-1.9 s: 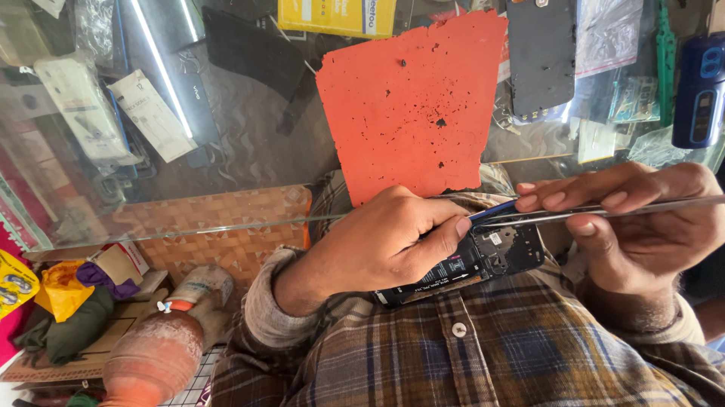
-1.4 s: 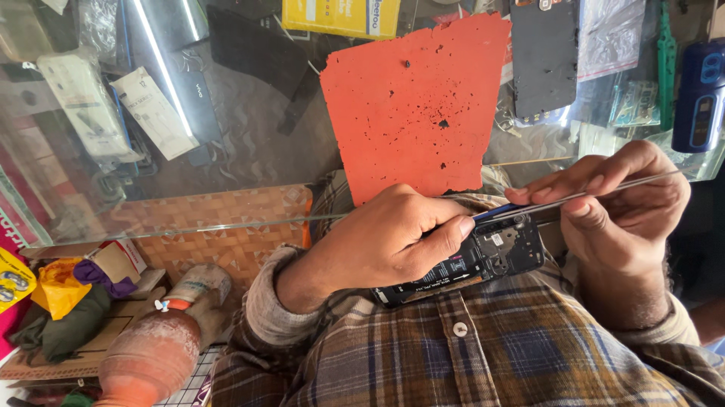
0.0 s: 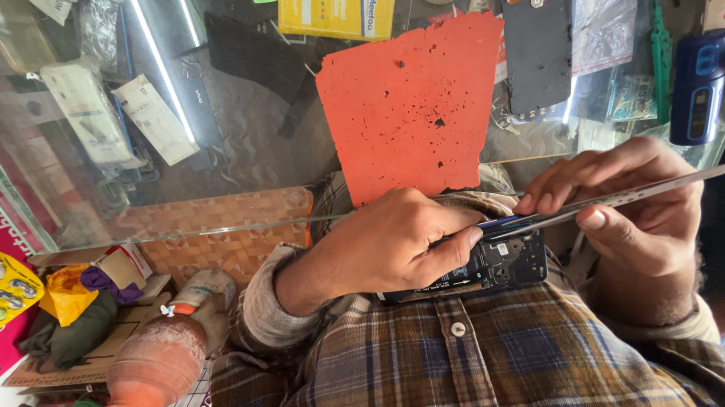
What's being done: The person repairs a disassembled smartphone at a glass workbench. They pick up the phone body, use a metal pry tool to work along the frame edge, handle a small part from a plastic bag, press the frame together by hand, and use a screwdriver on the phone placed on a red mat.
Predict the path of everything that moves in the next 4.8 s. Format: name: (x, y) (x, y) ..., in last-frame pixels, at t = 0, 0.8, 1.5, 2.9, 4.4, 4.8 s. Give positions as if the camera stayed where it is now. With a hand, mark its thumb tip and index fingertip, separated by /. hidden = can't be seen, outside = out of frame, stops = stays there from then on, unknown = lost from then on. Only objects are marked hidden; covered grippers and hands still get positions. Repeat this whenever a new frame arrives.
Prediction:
blue smartphone with back cover removed: (462, 262) (464, 263) (442, 204) (408, 126) (437, 244) (435, 247)
perforated metal tweezers (pry tool): (612, 200) (605, 214) (603, 150) (508, 62) (599, 188) (576, 187)
left hand: (474, 241)/(488, 233) (474, 240)/(497, 229) (449, 176)/(453, 181) (418, 91)/(413, 100) (431, 211)/(433, 183) (429, 214)/(451, 179)
right hand: (583, 211)/(588, 196) (566, 222)/(575, 210) (541, 149)/(545, 140) (475, 73)/(493, 57) (517, 197)/(551, 187) (507, 201)/(532, 185)

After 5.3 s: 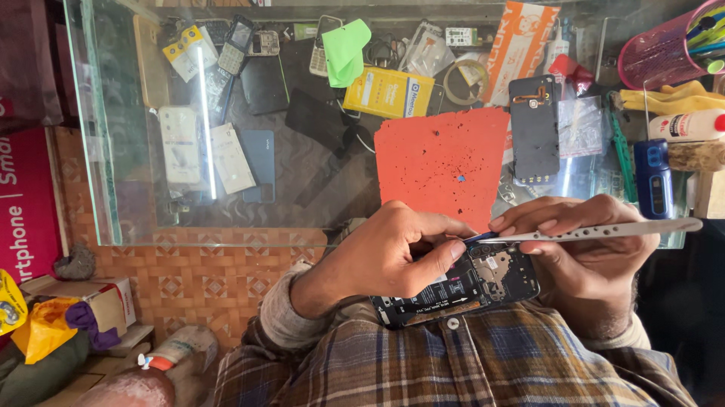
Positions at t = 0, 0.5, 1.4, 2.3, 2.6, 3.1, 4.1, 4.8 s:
blue smartphone with back cover removed: (455, 280) (455, 279) (447, 290) (452, 285) (453, 286) (453, 287) (450, 290) (455, 302)
perforated metal tweezers (pry tool): (591, 232) (610, 233) (497, 283) (643, 215) (603, 241) (589, 250) (566, 227) (575, 236)
left hand: (457, 250)/(478, 241) (460, 254)/(469, 248) (456, 261)/(471, 248) (457, 261)/(474, 248) (454, 263)/(471, 251) (443, 263)/(465, 248) (457, 258)/(475, 251) (466, 265)/(483, 261)
right hand: (529, 240)/(553, 237) (564, 238)/(575, 230) (503, 263)/(500, 242) (616, 234)/(596, 211) (587, 250)/(612, 228) (551, 245)/(574, 237) (529, 236)/(550, 230) (546, 249)/(560, 237)

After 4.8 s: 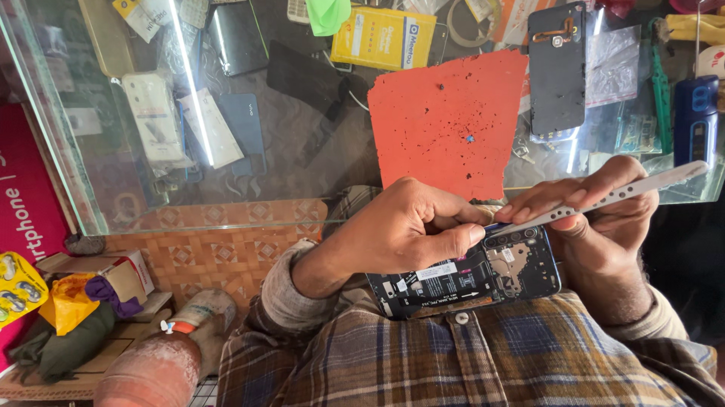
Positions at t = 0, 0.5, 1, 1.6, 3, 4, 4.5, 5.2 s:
blue smartphone with back cover removed: (464, 275) (467, 279) (469, 278) (472, 280) (469, 280) (478, 259) (476, 255) (478, 269)
perforated metal tweezers (pry tool): (598, 200) (611, 218) (610, 208) (620, 211) (613, 219) (540, 213) (531, 214) (540, 235)
left hand: (476, 237)/(494, 230) (481, 241)/(499, 235) (484, 240)/(502, 234) (486, 244)/(506, 236) (461, 255)/(489, 248) (471, 265)/(480, 248) (474, 266)/(478, 252) (470, 274)/(486, 269)
right hand: (565, 215)/(581, 201) (575, 232)/(594, 211) (584, 227)/(594, 203) (595, 229)/(603, 202) (622, 215)/(627, 198) (505, 255)/(502, 238) (508, 253)/(502, 235) (520, 271)/(511, 250)

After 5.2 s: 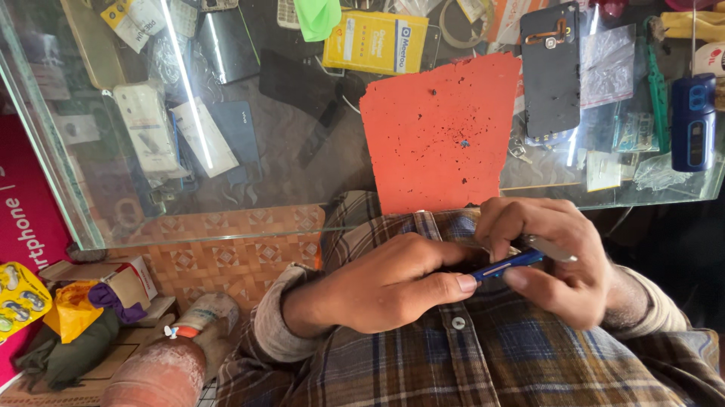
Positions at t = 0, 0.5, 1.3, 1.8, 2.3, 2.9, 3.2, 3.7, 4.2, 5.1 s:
blue smartphone with back cover removed: (476, 276) (479, 275) (477, 272) (427, 171) (437, 162) (442, 166) (446, 151) (449, 169) (446, 169) (443, 156)
perforated metal tweezers (pry tool): (537, 243) (526, 236) (514, 226) (654, 80) (616, 81) (621, 74) stops
left hand: (468, 282)/(485, 275) (473, 278)/(469, 290) (468, 275)/(460, 298) (370, 128)/(468, 137) (473, 167)/(429, 112) (466, 162)/(429, 114) (457, 150)/(421, 104) (418, 125)/(429, 108) (388, 94)/(448, 95) (398, 81)/(471, 104)
right hand: (519, 277)/(508, 256) (517, 269)/(510, 255) (523, 251)/(504, 249) (617, 113)/(628, 86) (610, 103)/(619, 99) (491, 166)/(480, 144) (497, 145)/(440, 131) (490, 139)/(416, 168) (482, 135)/(415, 162) (477, 119)/(409, 147)

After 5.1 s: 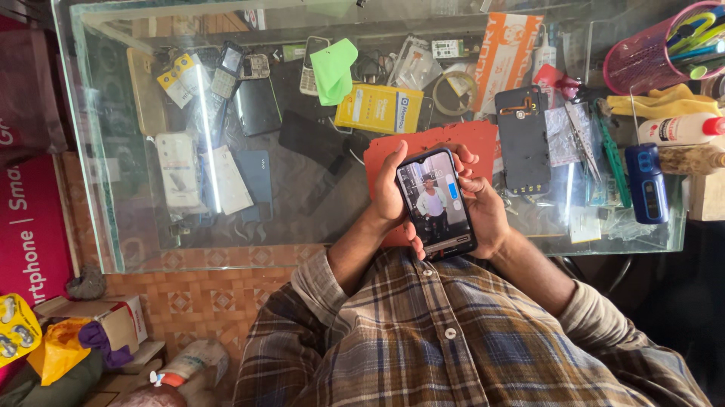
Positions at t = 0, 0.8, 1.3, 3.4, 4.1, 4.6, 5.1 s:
blue smartphone with back cover removed: (436, 203) (431, 204) (433, 202) (438, 172) stops
small blue screwdriver: hidden hidden hidden (675, 73) (475, 206) (563, 160) (529, 158)
left hand: (397, 138)/(459, 160) (396, 147)/(446, 168) (375, 138)/(448, 147) (413, 209)/(401, 171) (406, 196)/(395, 163) (394, 194)/(388, 164) (380, 223)/(380, 218)
right hand: (465, 173)/(405, 195) (461, 183)/(404, 192) (461, 182)/(408, 197) (721, 83)/outside (468, 209)/(500, 207) (551, 164)/(558, 161) (526, 164)/(537, 162)

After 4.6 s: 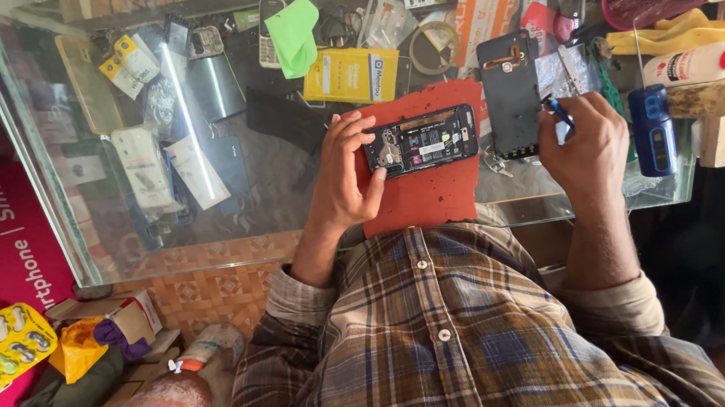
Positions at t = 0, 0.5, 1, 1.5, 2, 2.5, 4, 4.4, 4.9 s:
small blue screwdriver: (560, 112) (524, 113) (429, 200) (432, 194) (464, 185) (463, 184) (460, 188) (435, 200) (448, 197)
left hand: (379, 169)/(369, 138) (368, 202)/(366, 198) (416, 217)/(413, 204) (412, 225)/(408, 214) (414, 201)/(409, 193) (410, 196)/(396, 199) (411, 198)/(393, 188) (413, 196)/(397, 190) (413, 193)/(394, 183)
right hand: (547, 117)/(555, 113) (520, 119)/(532, 116) (428, 212)/(435, 201) (433, 200)/(437, 190) (461, 187)/(502, 175) (457, 187)/(507, 177) (450, 192)/(501, 188) (432, 203)/(451, 192) (434, 203)/(469, 197)

